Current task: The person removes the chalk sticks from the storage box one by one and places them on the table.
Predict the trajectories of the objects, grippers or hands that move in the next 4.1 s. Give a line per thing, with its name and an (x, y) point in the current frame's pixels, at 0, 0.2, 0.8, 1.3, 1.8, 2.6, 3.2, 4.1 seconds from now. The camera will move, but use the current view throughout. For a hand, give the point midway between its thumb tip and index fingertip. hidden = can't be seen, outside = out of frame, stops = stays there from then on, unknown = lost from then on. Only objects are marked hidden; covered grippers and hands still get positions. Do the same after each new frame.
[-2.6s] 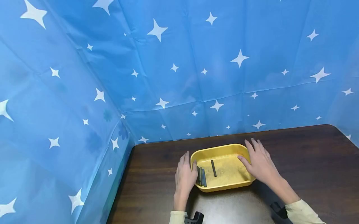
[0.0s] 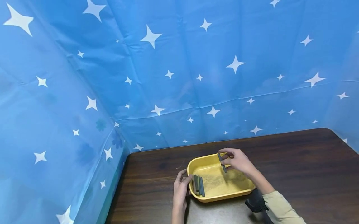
dark gray chalk stick: (222, 163) (231, 162) (254, 162) (261, 172) (265, 176) stops
right hand: (213, 154) (221, 152) (243, 153) (251, 161) (252, 165) (252, 159) (236, 151) (202, 165)

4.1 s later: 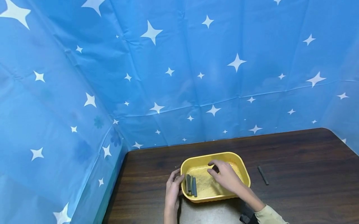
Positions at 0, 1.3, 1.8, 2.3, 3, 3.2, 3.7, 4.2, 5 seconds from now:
blue-gray chalk stick: (193, 186) (193, 186) (192, 185) (193, 186) (192, 185) (192, 185) (195, 182) (199, 175) (217, 168)
right hand: (202, 163) (188, 174) (187, 174) (190, 177) (189, 177) (188, 177) (187, 172) (191, 166) (207, 158)

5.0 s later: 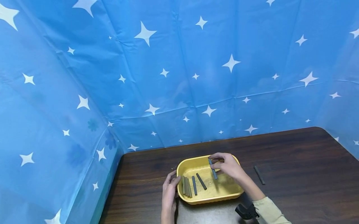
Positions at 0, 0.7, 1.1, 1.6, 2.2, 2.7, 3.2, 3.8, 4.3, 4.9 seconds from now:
blue-gray chalk stick: (213, 169) (238, 167) (249, 167) (259, 168) (263, 172) (262, 174) stops
right hand: (204, 159) (227, 156) (238, 156) (248, 157) (251, 160) (251, 162) (251, 161) (242, 156) (227, 156) (210, 159)

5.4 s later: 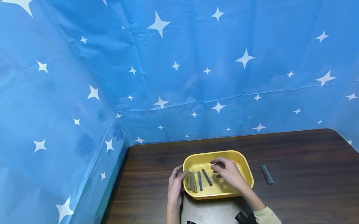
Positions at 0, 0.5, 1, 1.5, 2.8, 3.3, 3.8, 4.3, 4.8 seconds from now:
dark gray chalk stick: (207, 177) (207, 177) (206, 175) (202, 177) (208, 160) (228, 155) (246, 155) (263, 160) (270, 168)
right hand: (205, 161) (199, 166) (198, 165) (200, 171) (201, 150) (219, 145) (236, 146) (252, 151) (259, 158)

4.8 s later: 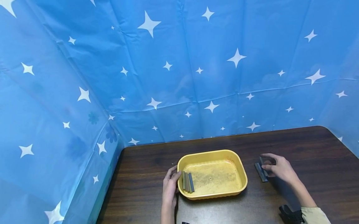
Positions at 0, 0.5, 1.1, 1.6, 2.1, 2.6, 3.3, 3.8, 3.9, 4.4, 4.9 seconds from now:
right hand: (253, 157) (253, 161) (253, 158) (245, 152) (229, 154) (216, 159) (199, 167) (191, 172) (189, 173) (184, 172) (182, 173)

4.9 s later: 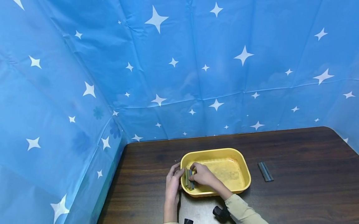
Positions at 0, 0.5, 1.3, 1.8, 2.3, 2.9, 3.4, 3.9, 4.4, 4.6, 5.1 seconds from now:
blue-gray chalk stick: (193, 180) (192, 179) (196, 175) (207, 167) (219, 162) (239, 158) (253, 160) (265, 162) (270, 167) (271, 168) (270, 170)
right hand: (185, 170) (186, 170) (189, 166) (199, 158) (212, 153) (230, 149) (244, 151) (256, 153) (260, 157) stops

